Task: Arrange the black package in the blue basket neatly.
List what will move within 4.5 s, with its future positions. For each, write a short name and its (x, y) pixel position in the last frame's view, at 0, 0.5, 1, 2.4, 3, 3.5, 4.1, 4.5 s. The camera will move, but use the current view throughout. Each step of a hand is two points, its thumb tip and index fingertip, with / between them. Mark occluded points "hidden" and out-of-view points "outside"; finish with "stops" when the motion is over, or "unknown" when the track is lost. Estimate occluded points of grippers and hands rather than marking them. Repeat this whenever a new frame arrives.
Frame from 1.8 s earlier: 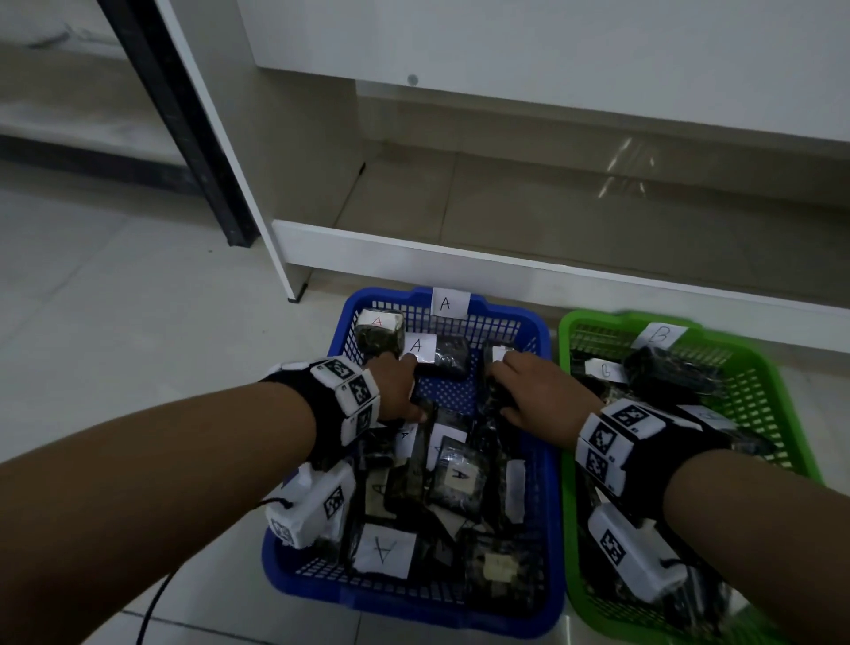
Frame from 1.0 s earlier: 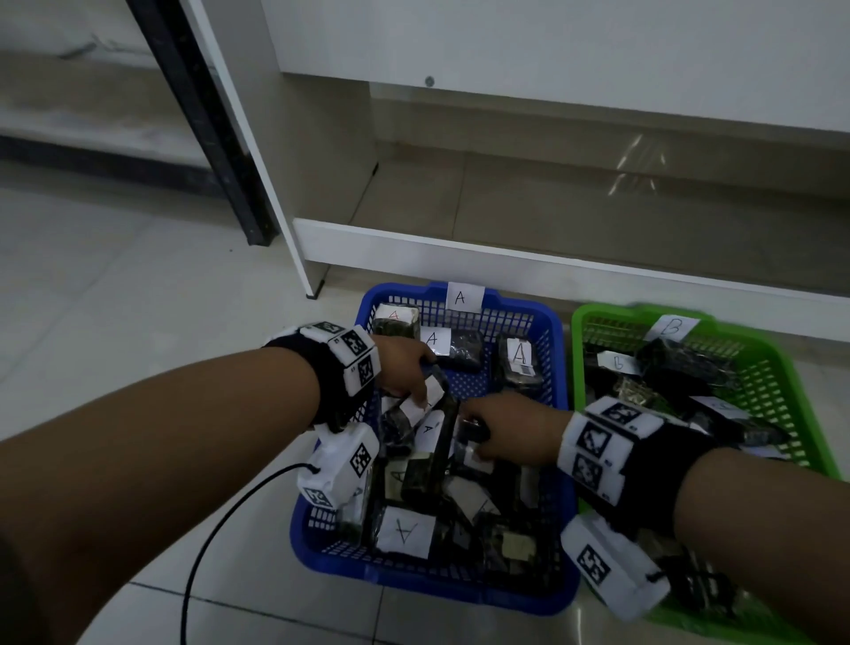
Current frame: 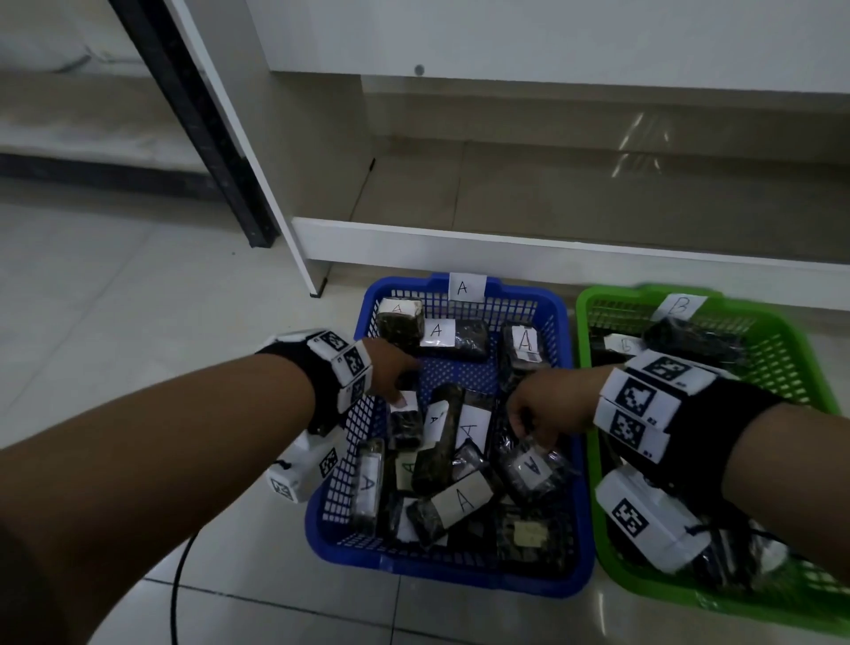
narrow black package with blue A label: (404, 415) (452, 408) (537, 380) (530, 367) (530, 330) (525, 344) hidden hidden
black package with wide white A label: (473, 426) (473, 426) (473, 426) (473, 426) (470, 430) (467, 433) (473, 378) (496, 378)
long dark package with small white A label: (436, 434) (436, 434) (434, 435) (443, 367) (426, 364) stops
left hand: (406, 403)/(423, 366) (450, 370)/(462, 362) (457, 423)/(435, 407) (408, 377)/(432, 344) (478, 433)/(511, 390) (472, 436)/(487, 384) (472, 345)/(473, 322) (421, 441)/(420, 407)
right hand: (539, 446)/(520, 434) (456, 377)/(467, 342) (503, 364)/(505, 326) (513, 339)/(518, 310) (536, 308)/(544, 273) (540, 335)/(536, 337) (467, 364)/(464, 308) (482, 353)/(486, 330)

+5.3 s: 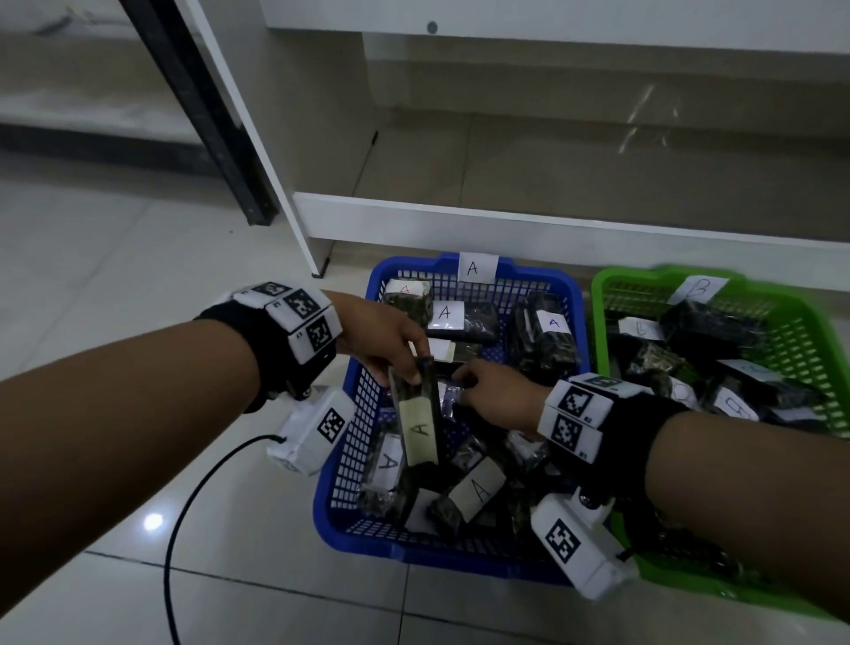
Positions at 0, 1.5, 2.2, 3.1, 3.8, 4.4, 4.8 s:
small black package with red A label: (408, 297) (408, 297) (411, 303) (496, 371) (503, 378) stops
long black package with yellow A label: (418, 426) (520, 286) (470, 281) (447, 300) stops
black package with wide white A label: (452, 398) (442, 390) (425, 392) stops
square black package with blue A label: (526, 448) (526, 448) (526, 448) (526, 448) (528, 436) (453, 355) (433, 344)
left hand: (416, 380)/(424, 370) (446, 392)/(440, 356) (414, 324)/(403, 287) (480, 396)/(492, 344) (520, 459)/(513, 412) (445, 340)/(447, 330) (428, 335)/(435, 311)
right hand: (457, 392)/(453, 375) (562, 255)/(567, 241) (512, 268)/(533, 265) (548, 284)/(537, 277) (564, 424)/(554, 407) (542, 418)/(535, 392) (531, 445)/(538, 423)

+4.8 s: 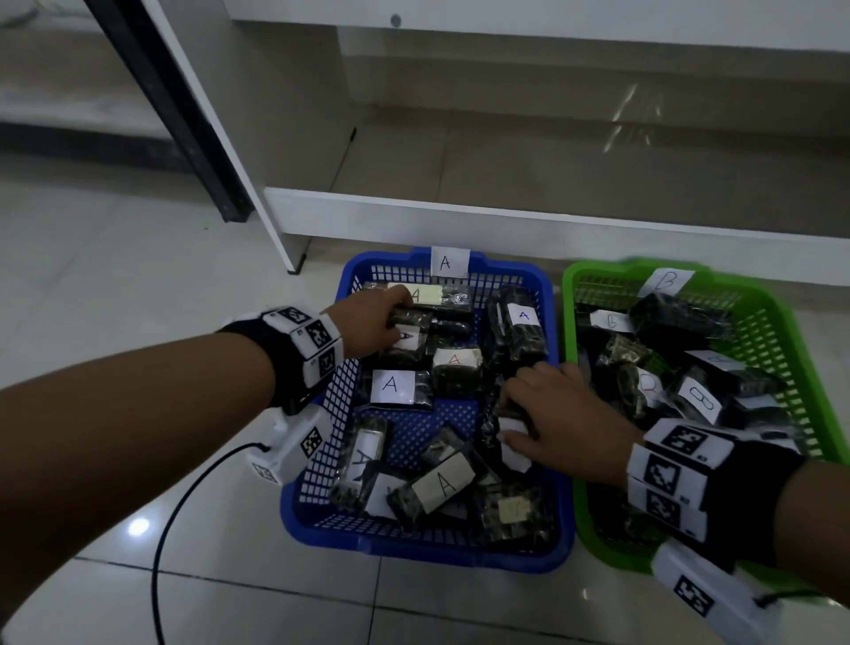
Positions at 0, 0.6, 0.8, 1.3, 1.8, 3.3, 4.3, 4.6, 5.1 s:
small black package with red A label: (457, 367) (457, 367) (457, 367) (457, 367) (457, 367) (469, 335) (434, 288) (398, 285) (433, 339)
small flat black package with white A label: (514, 443) (577, 375) (580, 375) (592, 357) (533, 320) (546, 392) (500, 403) (457, 406) (477, 402)
crinkled black package without visible label: (489, 419) (502, 409) (507, 406) (520, 396) (402, 347) hidden (392, 322) stops
left hand: (400, 330)/(408, 306) (490, 428)/(530, 430) (476, 431)/(514, 439) (492, 394)/(516, 372) (379, 354)/(412, 323) (458, 346)/(466, 305) (429, 303)/(427, 259) (403, 299)/(402, 257) (438, 348)/(448, 302)
right hand: (500, 436)/(506, 414) (571, 336)/(562, 332) (579, 338)/(570, 331) (589, 313)/(582, 319) (557, 286)/(554, 287) (527, 356)/(518, 365) (506, 397)/(497, 375) (483, 391)/(485, 382) (516, 407)/(510, 383)

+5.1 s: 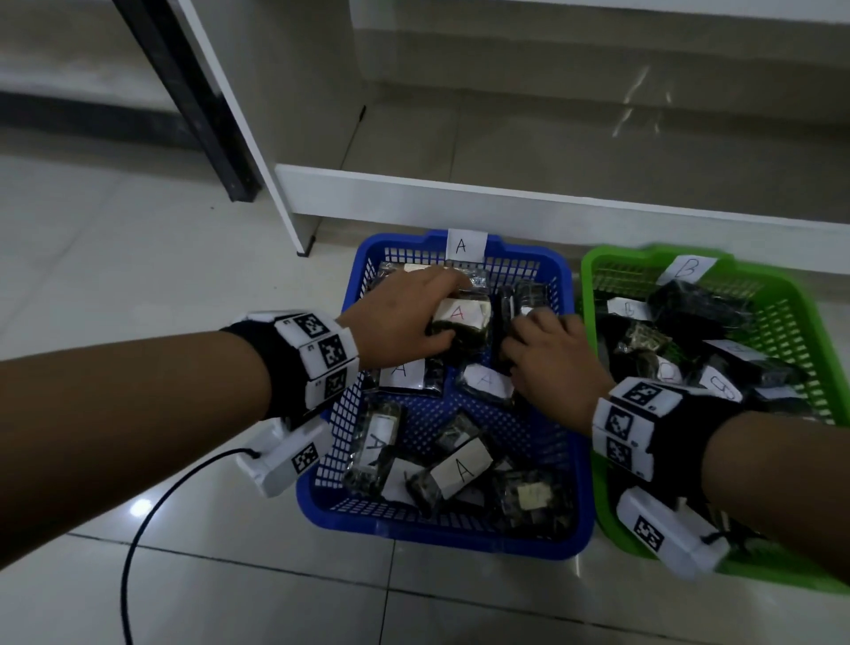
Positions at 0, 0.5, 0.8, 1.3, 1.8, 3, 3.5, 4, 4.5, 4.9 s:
small black package with red A label: (461, 321) (500, 326) (508, 344) (528, 409) (506, 412) (540, 377) (578, 343) (584, 338) (522, 410) (503, 409)
small flat black package with white A label: (486, 383) (486, 383) (486, 383) (486, 383) (486, 383) (486, 383) (486, 383) (525, 389) (516, 374) (506, 373)
left hand: (455, 332)/(467, 285) (495, 327)/(496, 298) (517, 352)/(500, 313) (462, 390)/(464, 377) (462, 354)/(463, 337) (443, 393)/(455, 378) (483, 399)/(500, 377) (491, 387)/(479, 360) (492, 372)/(485, 351) (472, 376)/(482, 352)
right hand: (531, 393)/(526, 369) (521, 363)/(521, 322) (502, 363)/(496, 313) (534, 425)/(507, 379) (522, 416)/(508, 386) (547, 404)/(567, 394) (573, 363)/(587, 333) (582, 357)/(594, 331) (536, 430)/(533, 411) (548, 435)/(535, 411)

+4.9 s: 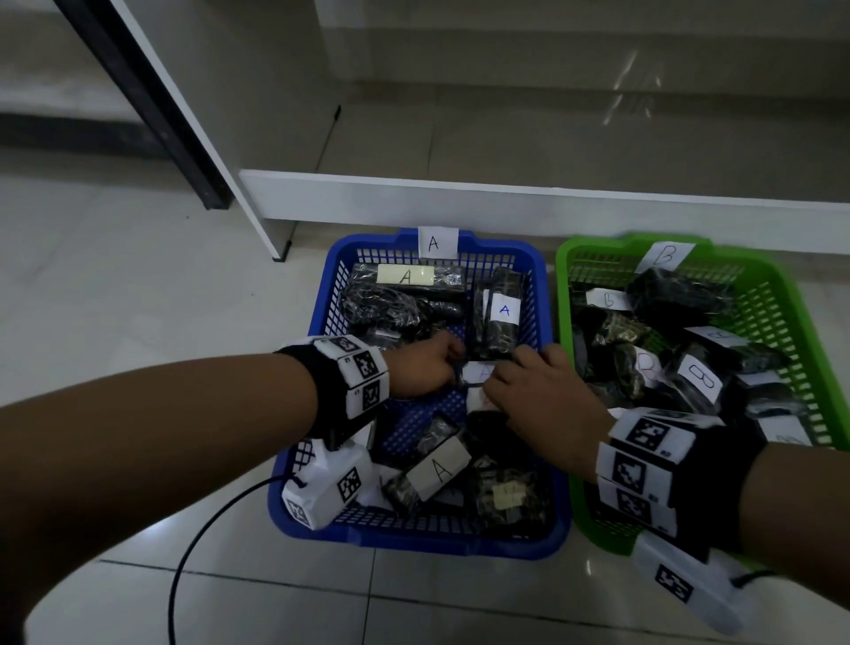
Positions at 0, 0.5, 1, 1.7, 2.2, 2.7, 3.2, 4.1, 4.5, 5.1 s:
small black package with red A label: (482, 408) (483, 405) (487, 408) (487, 408) (482, 403) (485, 405) (498, 419) (498, 419) (501, 419) (511, 388)
narrow black package with blue A label: (505, 310) (502, 309) (446, 335) (458, 357) (442, 361) (449, 363) (440, 361) (460, 356) (468, 329) (468, 329)
small flat black package with white A label: (478, 372) (482, 370) (482, 370) (482, 370) (482, 370) (482, 370) (482, 375) (512, 333) (541, 332) (557, 328)
left hand: (449, 376)/(460, 351) (514, 325)/(492, 317) (439, 355)/(435, 312) (454, 388)/(448, 348) (433, 387)/(439, 326) (446, 390)/(440, 329) (439, 388)/(432, 342) (457, 377)/(443, 355) (495, 428)/(496, 386) (505, 399)/(505, 367)
right hand: (527, 432)/(512, 408) (518, 435)/(512, 406) (530, 434)/(518, 419) (500, 422)/(481, 380) (491, 404)/(476, 369) (495, 414)/(483, 387) (513, 376)/(501, 370) (520, 348)/(496, 339) (546, 337)/(521, 307) (558, 334)/(539, 305)

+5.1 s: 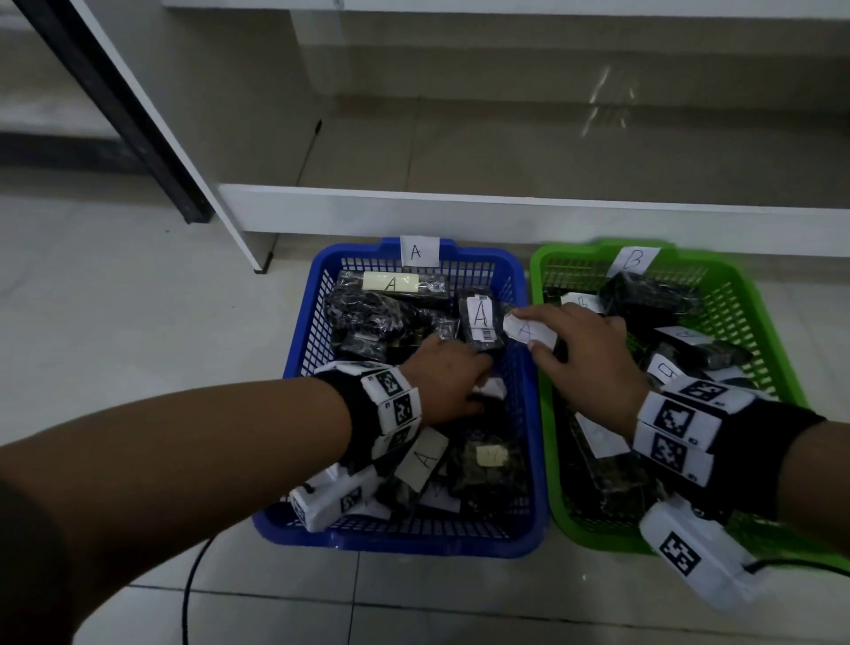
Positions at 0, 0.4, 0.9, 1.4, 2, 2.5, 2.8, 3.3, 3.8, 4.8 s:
small black package with red A label: (490, 391) (482, 386) (475, 377) stops
narrow black package with blue A label: (445, 328) (442, 345) (438, 362) (441, 362) (439, 367) stops
long black package with beige A label: (420, 460) (420, 460) (420, 460) (420, 460) (420, 460) (420, 460) (420, 460) (420, 460) (411, 436) (358, 396)
small flat black package with white A label: (529, 331) (520, 358) (472, 431) (475, 431) (478, 441) (490, 440) (490, 437) (505, 400) (496, 408) (465, 415)
left hand: (485, 402)/(484, 371) (471, 395)/(474, 355) (417, 399)/(436, 343) (429, 412)/(431, 352) (429, 413)/(434, 353) (392, 434)/(407, 436) (427, 386)/(448, 366) (462, 388)/(474, 371) (422, 421)/(408, 414) (356, 410)/(368, 368)
right hand: (532, 337)/(513, 309) (519, 363)/(514, 344) (479, 423)/(487, 406) (482, 423)/(482, 393) (487, 436)/(477, 404) (481, 423)/(483, 414) (489, 436)/(472, 414) (509, 412)/(508, 382) (492, 408)/(491, 384) (477, 413)/(481, 397)

